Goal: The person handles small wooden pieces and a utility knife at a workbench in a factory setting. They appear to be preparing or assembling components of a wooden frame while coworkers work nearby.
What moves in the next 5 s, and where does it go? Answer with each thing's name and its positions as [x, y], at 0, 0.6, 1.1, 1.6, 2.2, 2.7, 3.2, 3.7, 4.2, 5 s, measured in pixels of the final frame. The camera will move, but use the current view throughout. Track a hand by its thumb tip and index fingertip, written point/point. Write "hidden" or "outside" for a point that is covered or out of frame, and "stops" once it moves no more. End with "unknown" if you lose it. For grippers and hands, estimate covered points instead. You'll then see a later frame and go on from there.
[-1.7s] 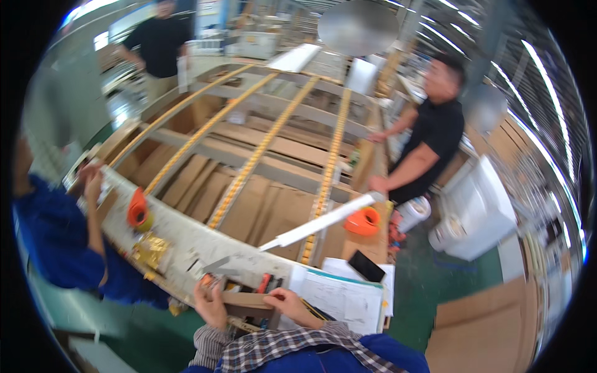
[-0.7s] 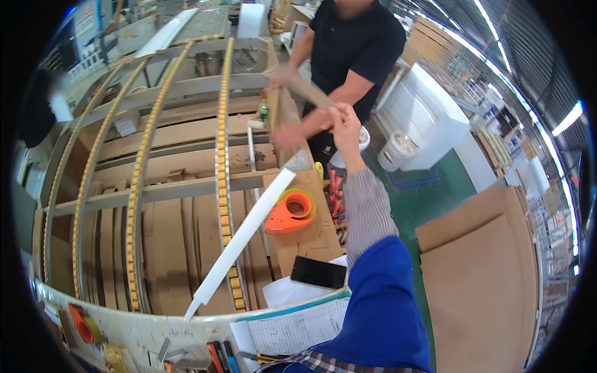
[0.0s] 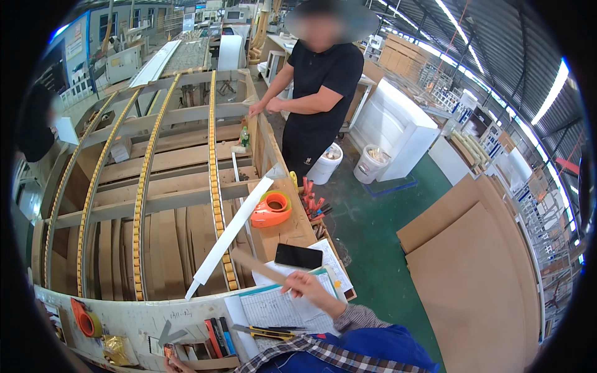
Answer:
brown cardboard strip: [261, 269] [211, 340] [209, 352] [210, 355] [214, 360] [213, 358] [211, 367] [211, 361] [216, 364] [222, 369]
left hand: [172, 359]/[166, 358] [173, 353]/[174, 352] [175, 353]/[172, 350] [174, 353]/[169, 349] [177, 354]/[175, 352] [173, 358]/[167, 353] [174, 360]/[175, 358] [170, 361]/[172, 357] [179, 357]/[184, 359] [176, 359]/[177, 359]
right hand: [288, 280]/[286, 282] [243, 340]/[242, 341] [237, 349]/[239, 350] [237, 355]/[239, 354] [236, 360]/[227, 351] [233, 367]/[217, 350] [223, 366]/[225, 365] [233, 361]/[223, 358] [229, 366]/[224, 359] [235, 365]/[231, 360]

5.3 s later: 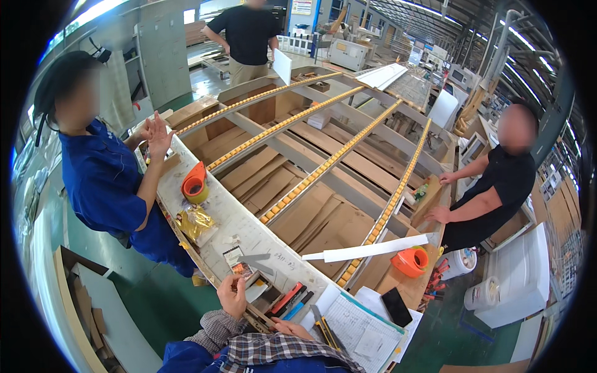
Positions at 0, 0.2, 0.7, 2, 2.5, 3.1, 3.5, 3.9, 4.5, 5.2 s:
brown cardboard strip: [259, 316] [254, 316] [249, 312] [249, 311] [247, 311] [264, 317] [265, 320] [264, 315] [258, 317] hidden
left hand: [240, 279]/[240, 278] [234, 279]/[234, 278] [235, 276]/[234, 275] [232, 273]/[229, 275] [238, 285]/[230, 274] [275, 320]/[262, 306] [276, 323]/[256, 311] [275, 317]/[256, 305] [269, 316]/[254, 313] [274, 318]/[262, 313]
right hand: [274, 323]/[272, 319] [271, 325]/[268, 319] [263, 323]/[262, 314] [264, 326]/[263, 318] [262, 326]/[262, 318] [276, 328]/[270, 318] [281, 329]/[276, 320] [301, 311]/[306, 296] [272, 326]/[270, 316] [277, 330]/[275, 319]

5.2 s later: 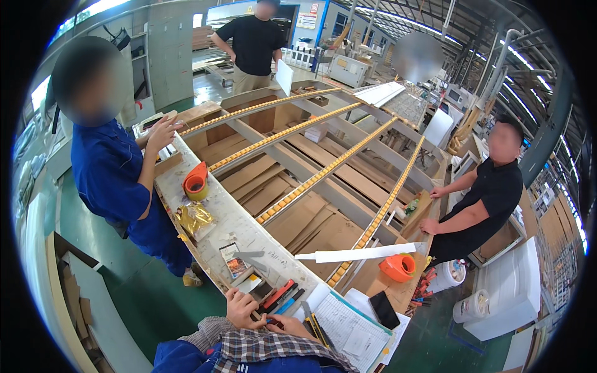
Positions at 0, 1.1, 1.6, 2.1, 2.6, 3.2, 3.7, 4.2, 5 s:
left hand: [265, 314]/[254, 309] [264, 314]/[253, 309] [262, 314]/[254, 307] [243, 311]/[250, 302] [233, 309]/[239, 303] [236, 314]/[238, 305] [240, 314]/[241, 303] [237, 311]/[243, 301] [243, 313]/[240, 301]

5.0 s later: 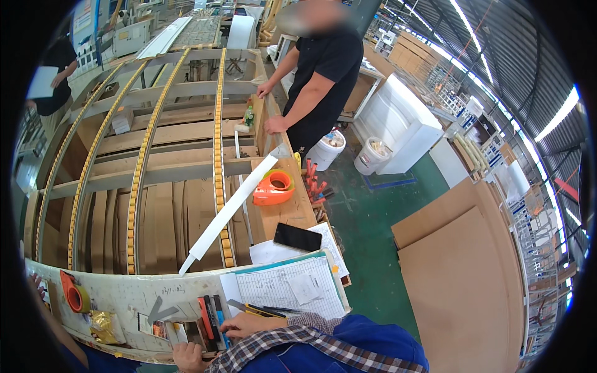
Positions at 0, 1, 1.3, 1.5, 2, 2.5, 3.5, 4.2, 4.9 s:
left hand: [210, 355]/[197, 351] [221, 351]/[199, 349] [215, 349]/[195, 350] [216, 348]/[197, 349] [213, 349]/[193, 345] [220, 345]/[205, 340] [220, 352]/[198, 351] [215, 352]/[194, 354] [219, 352]/[200, 353]

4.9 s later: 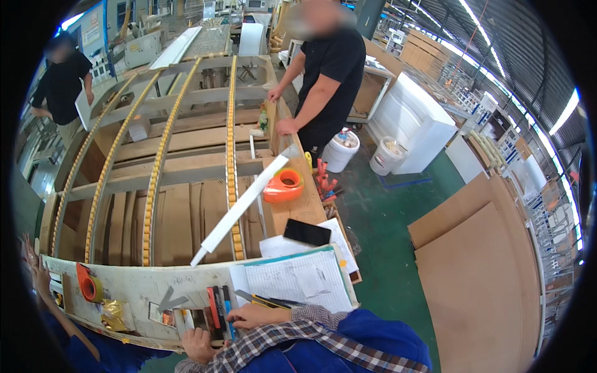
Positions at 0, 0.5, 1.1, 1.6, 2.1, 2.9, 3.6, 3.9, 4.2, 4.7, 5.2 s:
left hand: [225, 343]/[206, 343] [228, 343]/[207, 343] [230, 338]/[213, 336] [223, 339]/[207, 340] [223, 341]/[205, 343] [222, 341]/[206, 340] [225, 340]/[208, 337] [221, 341]/[205, 338] [226, 338]/[208, 336] [221, 337]/[204, 322] [224, 336]/[208, 319]
right hand: [235, 326]/[230, 320] [235, 327]/[229, 321] [232, 322]/[221, 311] [224, 334]/[216, 327] [234, 334]/[227, 325] [221, 321]/[211, 308] [230, 327]/[223, 315] stops

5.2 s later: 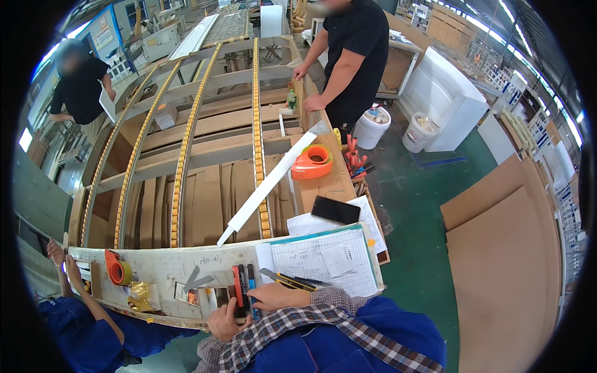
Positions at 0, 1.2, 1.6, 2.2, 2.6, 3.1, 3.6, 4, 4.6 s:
left hand: [248, 315]/[232, 298] [251, 316]/[234, 301] [246, 318]/[231, 302] [248, 317]/[233, 298] [248, 316]/[233, 299] [247, 316]/[232, 300] [250, 317]/[232, 301] [246, 322]/[224, 302] [189, 314]/[185, 311]
right hand: [255, 306]/[249, 295] [250, 308]/[243, 300] [255, 308]/[250, 298] [256, 307]/[251, 296] [244, 299]/[231, 287] [243, 313]/[247, 308] [239, 325]/[249, 321] [241, 324]/[251, 320] [245, 326]/[253, 320]

